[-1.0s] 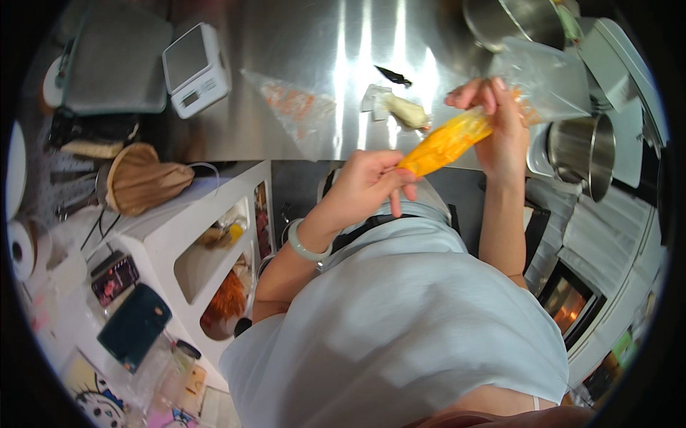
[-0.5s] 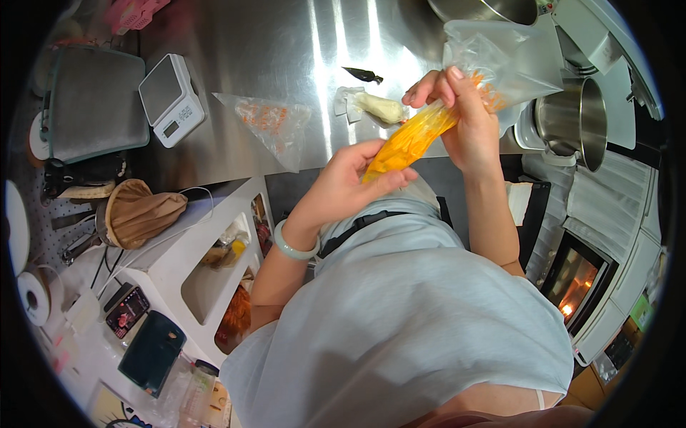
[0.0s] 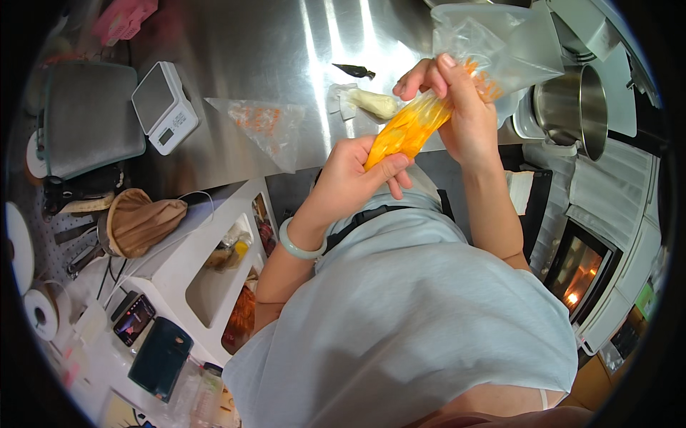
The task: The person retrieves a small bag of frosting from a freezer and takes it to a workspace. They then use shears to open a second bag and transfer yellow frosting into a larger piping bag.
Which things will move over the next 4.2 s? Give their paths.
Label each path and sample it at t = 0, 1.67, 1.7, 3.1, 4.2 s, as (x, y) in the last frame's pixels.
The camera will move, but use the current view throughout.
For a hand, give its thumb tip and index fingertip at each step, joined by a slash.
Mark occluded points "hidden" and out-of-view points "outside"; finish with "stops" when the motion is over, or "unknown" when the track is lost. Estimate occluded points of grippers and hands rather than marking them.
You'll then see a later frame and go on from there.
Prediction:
clear piping bag with yellow frosting: (431, 112) (314, 123) (313, 125) (383, 76) (390, 59)
left hand: (404, 156)/(407, 161) (295, 96)/(328, 109) (294, 97)/(327, 109) (364, 52)/(385, 64) (379, 37)/(394, 48)
right hand: (448, 55)/(441, 95) (348, 148)/(339, 162) (347, 151)/(338, 163) (419, 93)/(404, 96) (424, 86)/(415, 93)

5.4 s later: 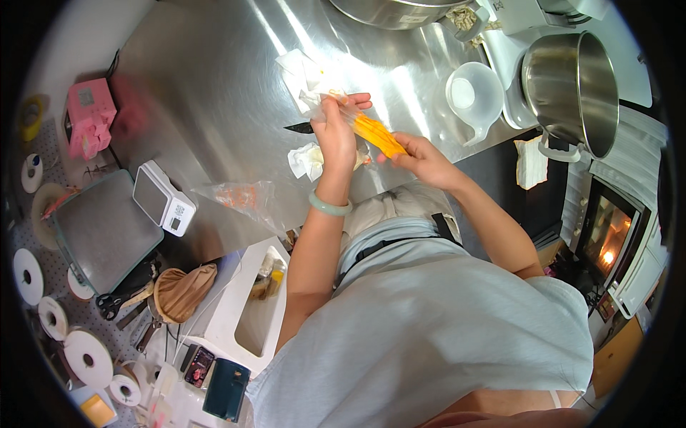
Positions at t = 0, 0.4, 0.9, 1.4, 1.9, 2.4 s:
clear piping bag with yellow frosting: (354, 122) (361, 108) (352, 89) (350, 108) (358, 107) (348, 82)
left hand: (327, 94)/(353, 95) (362, 102)/(379, 107) (323, 59)/(347, 65) (318, 79)/(344, 81) (349, 89)/(371, 110) (331, 60)/(343, 60)
right hand: (389, 152)/(378, 147) (375, 129)/(379, 147) (381, 111)/(383, 124) (398, 142)/(398, 142) (374, 135)/(382, 144) (383, 104)/(389, 113)

